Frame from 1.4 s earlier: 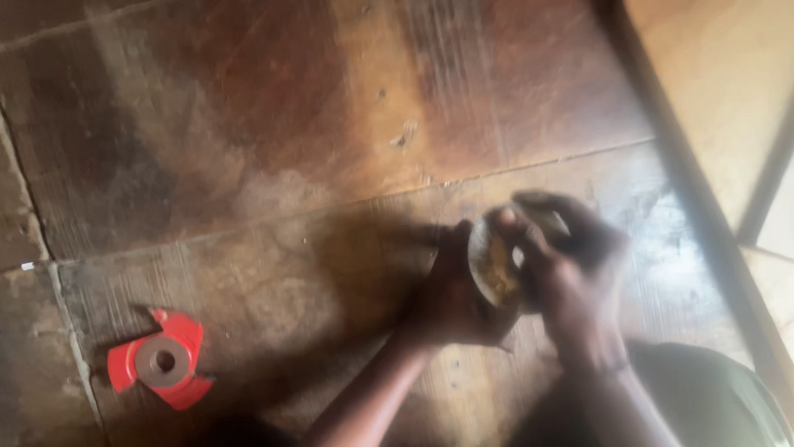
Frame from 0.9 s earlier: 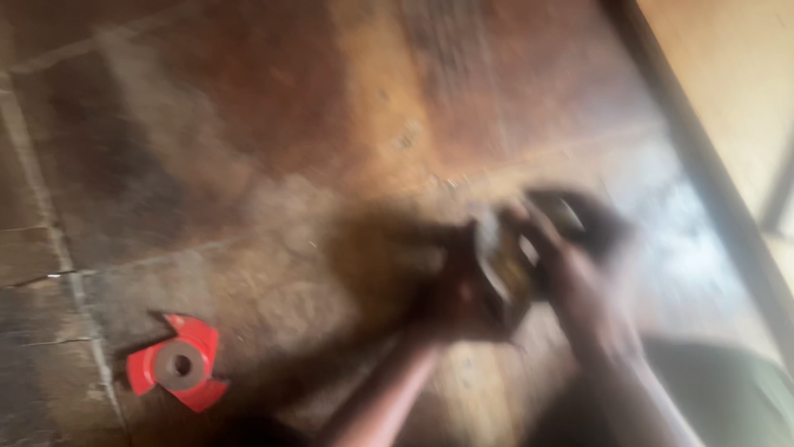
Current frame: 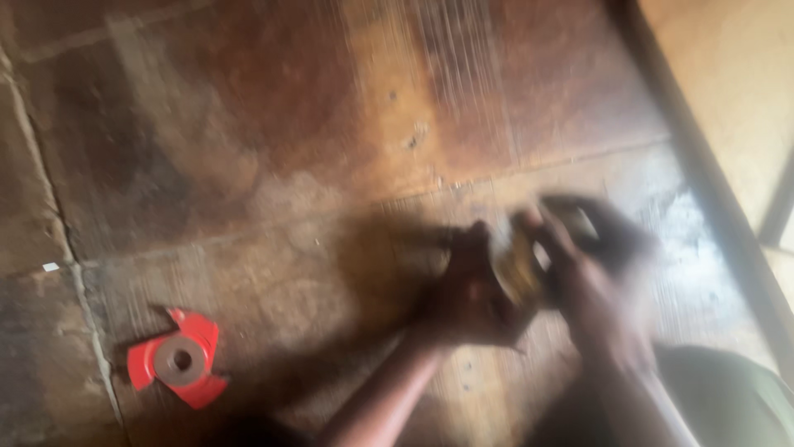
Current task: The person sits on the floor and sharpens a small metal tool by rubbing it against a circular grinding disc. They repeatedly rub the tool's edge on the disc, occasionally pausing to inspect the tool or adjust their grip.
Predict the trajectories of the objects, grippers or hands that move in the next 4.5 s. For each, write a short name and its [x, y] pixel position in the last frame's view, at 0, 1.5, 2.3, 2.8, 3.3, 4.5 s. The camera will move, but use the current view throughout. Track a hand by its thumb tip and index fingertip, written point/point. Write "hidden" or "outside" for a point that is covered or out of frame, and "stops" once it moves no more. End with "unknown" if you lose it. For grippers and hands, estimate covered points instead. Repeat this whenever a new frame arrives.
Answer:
circular grinding disc with yellow label: [527, 258] [548, 306] [534, 304] [516, 276] [509, 246] [504, 261]
left hand: [537, 301]/[540, 269] [524, 327]/[520, 261] [519, 331]/[519, 263] [515, 301]/[524, 270] [520, 297]/[520, 247] [501, 263]/[503, 244]
right hand: [544, 235]/[555, 217] [534, 234]/[552, 215] [536, 237]/[551, 215] [522, 245]/[535, 222] [532, 239]/[543, 220] [517, 231]/[526, 209]

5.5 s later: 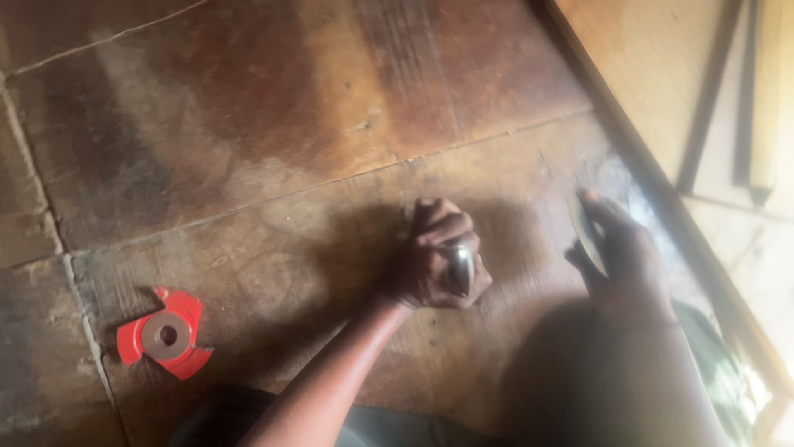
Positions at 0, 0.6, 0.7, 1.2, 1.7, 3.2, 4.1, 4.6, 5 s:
circular grinding disc with yellow label: [588, 236] [578, 218] [573, 217] [563, 210] [538, 243] [470, 255] [473, 266] [474, 259] [470, 241]
red three-winged cutter blade: [460, 268] [473, 282] [481, 285] [491, 283] [453, 258] hidden hidden hidden hidden
left hand: [474, 269]/[458, 262] [491, 266]/[472, 268] [496, 264]/[482, 268] [505, 257]/[489, 266] [486, 244]/[464, 254] [491, 314]/[482, 228] [485, 297]/[470, 220] [486, 293]/[470, 216] [495, 281]/[471, 215]
right hand: [596, 214]/[588, 204] [591, 196]/[579, 189] [579, 182]/[573, 187] [569, 176]/[566, 183] [533, 208]/[527, 201] [470, 212]/[486, 189] [456, 212]/[475, 189] [466, 213]/[484, 194] [476, 210]/[482, 195]

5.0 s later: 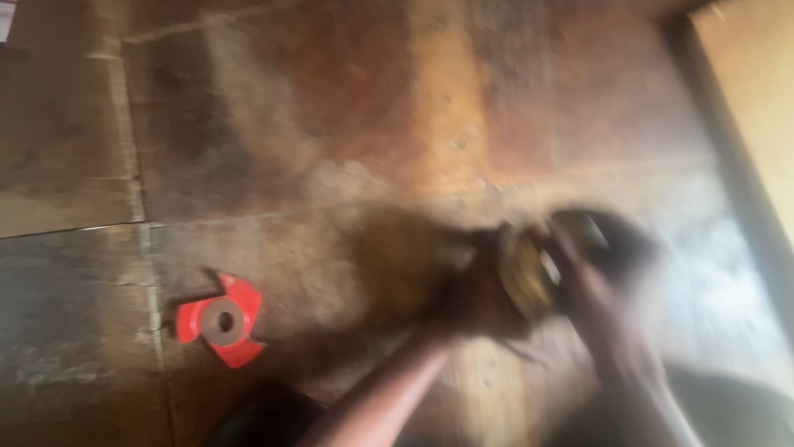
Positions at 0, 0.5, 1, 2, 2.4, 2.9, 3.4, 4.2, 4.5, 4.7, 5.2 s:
circular grinding disc with yellow label: [536, 269] [552, 295] [541, 285] [592, 268] [604, 274] [633, 263] [633, 263] [633, 263] [633, 263] [633, 263] [618, 267]
red three-winged cutter blade: hidden hidden hidden [525, 310] [538, 330] [526, 312] [516, 316] [532, 312] [525, 305] [523, 304] [510, 272]
left hand: [554, 315]/[540, 241] [543, 316]/[542, 242] [547, 315]/[538, 253] [546, 314]/[540, 299] [554, 308]/[554, 307] [535, 294]/[546, 290] [520, 317]/[540, 303] [551, 286]/[551, 291] [549, 293]/[554, 291] [543, 292]/[531, 287] [547, 268]/[514, 273]
right hand: [549, 239]/[557, 223] [551, 237]/[569, 216] [545, 240]/[562, 221] [609, 251]/[619, 237] [620, 263]/[634, 243] [566, 300]/[553, 280] [562, 283]/[541, 290] [585, 277]/[546, 297] [593, 309]/[555, 284] [560, 337]/[535, 284] [578, 320]/[627, 239]

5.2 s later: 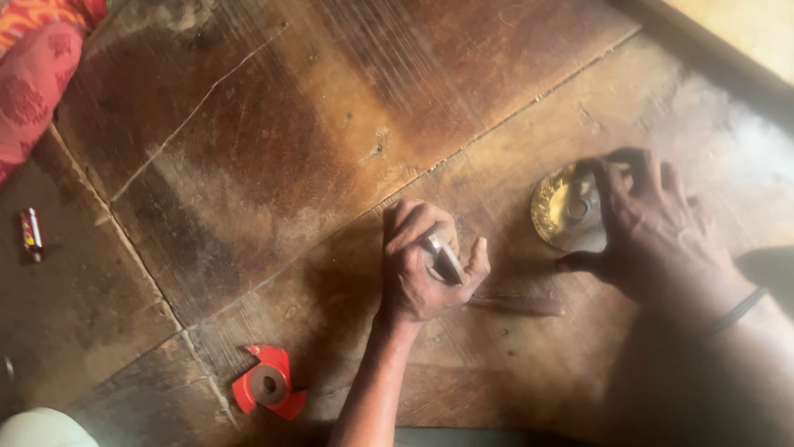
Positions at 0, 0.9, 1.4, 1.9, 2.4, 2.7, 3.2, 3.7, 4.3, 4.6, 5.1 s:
circular grinding disc with yellow label: [574, 207] [580, 216] [462, 212] [456, 244] [443, 209] [447, 211] [448, 197] [479, 222] [479, 226] [578, 135] [518, 204]
red three-winged cutter blade: [444, 260] [456, 253] [451, 263] [455, 281] [457, 271] [457, 272] [459, 269] [466, 262] [473, 254] stops
left hand: [480, 242]/[448, 259] [473, 241]/[453, 252] [466, 250]/[462, 240] [466, 244]/[466, 240] [460, 242]/[475, 233] [473, 249]/[476, 232] [464, 243]/[474, 225] [485, 237]/[493, 224] [484, 243]/[486, 232] [473, 246]/[467, 251] [476, 248]/[462, 255]
right hand: [560, 274]/[583, 172] [568, 209]/[566, 192] [458, 180]/[451, 168] [431, 197]/[441, 176] [440, 189]/[449, 174] [435, 187]/[453, 162] [446, 170]/[457, 145] [444, 179]/[462, 156] [445, 184]/[462, 158] [558, 143]/[560, 91] [513, 183]/[506, 155]

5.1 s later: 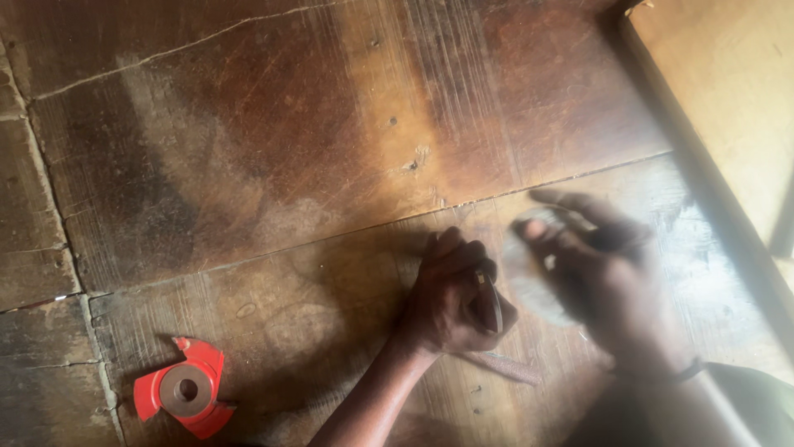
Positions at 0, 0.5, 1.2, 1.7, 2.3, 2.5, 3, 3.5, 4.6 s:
circular grinding disc with yellow label: [546, 264] [497, 271] [521, 297] [484, 254] [561, 239] [552, 242] [505, 238] stops
red three-winged cutter blade: [488, 302] hidden hidden [491, 324] [476, 306] [486, 318] outside outside outside
left hand: [486, 295]/[475, 299] [510, 290]/[512, 262] [521, 309]/[524, 281] [515, 290]/[525, 271] [487, 294]/[473, 304] [500, 303]/[484, 307] outside outside [515, 366]/[582, 427]
right hand: [545, 243]/[541, 216] [492, 236]/[494, 214] [500, 231]/[507, 210] [491, 221]/[492, 203] [583, 203]/[589, 192] [580, 212]/[588, 205] [579, 259]/[594, 254] [627, 411]/[596, 368] [574, 415]/[537, 399]

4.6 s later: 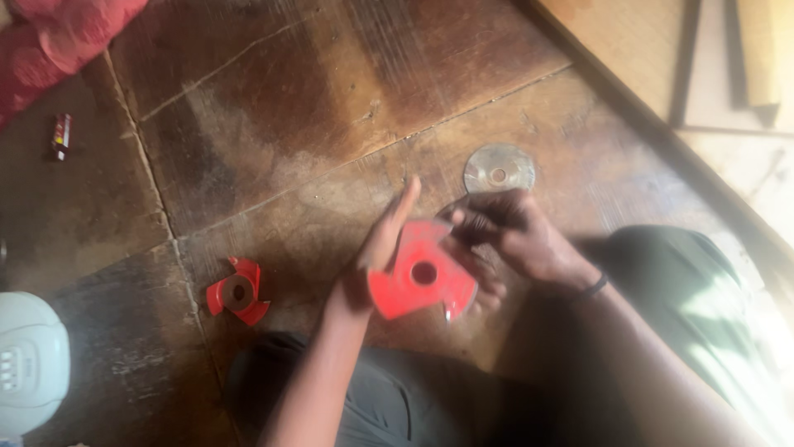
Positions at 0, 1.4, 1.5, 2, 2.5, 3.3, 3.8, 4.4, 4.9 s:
circular grinding disc with yellow label: [499, 175] [515, 185] [520, 189] [513, 162] [498, 176] [554, 168] [556, 167] [535, 172] [588, 161]
red three-winged cutter blade: [423, 272] [368, 128] [368, 126] [377, 135] [394, 145] [386, 146] stops
left hand: [407, 184]/[474, 235] [373, 118]/[393, 111] [374, 115]/[394, 107] [384, 122]/[398, 110] [398, 132]/[411, 125] [396, 128]/[414, 123] [388, 123]/[407, 116] [384, 129]/[402, 120] [387, 127]/[414, 122]
right hand: [456, 217]/[443, 221] [475, 183]/[495, 121] [476, 186]/[503, 126] [494, 105]/[496, 115] [462, 100]/[482, 86] [517, 105]/[491, 121] [506, 103]/[468, 116] [496, 130]/[509, 82] [523, 107]/[500, 92]

